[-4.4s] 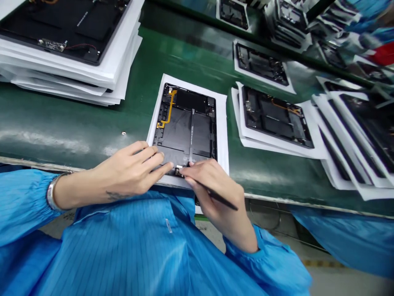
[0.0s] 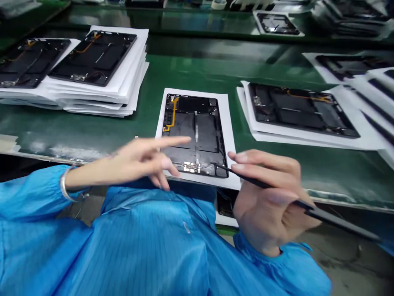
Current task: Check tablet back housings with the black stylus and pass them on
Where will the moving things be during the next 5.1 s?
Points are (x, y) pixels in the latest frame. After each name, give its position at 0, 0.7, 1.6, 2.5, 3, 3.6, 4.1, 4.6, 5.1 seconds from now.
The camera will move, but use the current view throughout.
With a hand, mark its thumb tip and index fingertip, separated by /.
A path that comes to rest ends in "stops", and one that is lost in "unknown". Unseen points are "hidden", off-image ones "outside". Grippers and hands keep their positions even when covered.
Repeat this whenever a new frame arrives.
black stylus: (295, 202) (174, 175) (176, 178) (166, 184) hidden hidden hidden hidden (216, 180)
left hand: (173, 163)/(188, 142) (160, 161)/(158, 163) (163, 153)/(163, 156) (150, 162)/(160, 156) (158, 164)/(167, 149) (159, 165)/(169, 148) (159, 165)/(169, 147) (159, 166)/(169, 148) (148, 159)/(160, 153)
right hand: (265, 189)/(224, 165) (173, 161)/(164, 162) (176, 161)/(165, 160) (171, 166)/(163, 162) (190, 159)/(178, 142) (175, 165)/(163, 159) (166, 169)/(166, 167) (164, 169)/(165, 167) (207, 175)/(182, 157)

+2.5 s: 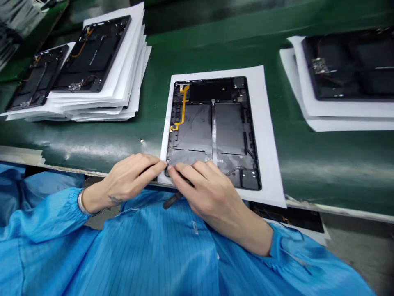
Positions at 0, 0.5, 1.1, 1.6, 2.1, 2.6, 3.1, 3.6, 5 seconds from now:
black stylus: (175, 198) hidden hidden hidden hidden (233, 216) (207, 220) (210, 177) (227, 217)
left hand: (155, 173)/(166, 165) (164, 174)/(174, 156) (167, 174)/(177, 152) (166, 174)/(177, 152) (166, 175)/(178, 153) (152, 168)/(166, 161) (152, 174)/(168, 169) (166, 176)/(179, 167) (168, 176)/(180, 170)
right hand: (179, 178)/(171, 170) (200, 172)/(182, 152) (185, 173)/(170, 167) (173, 181)/(175, 176) (171, 180)/(174, 176) (218, 207)/(188, 171) (191, 192)/(179, 180) (187, 171)/(176, 176) (197, 191)/(193, 191)

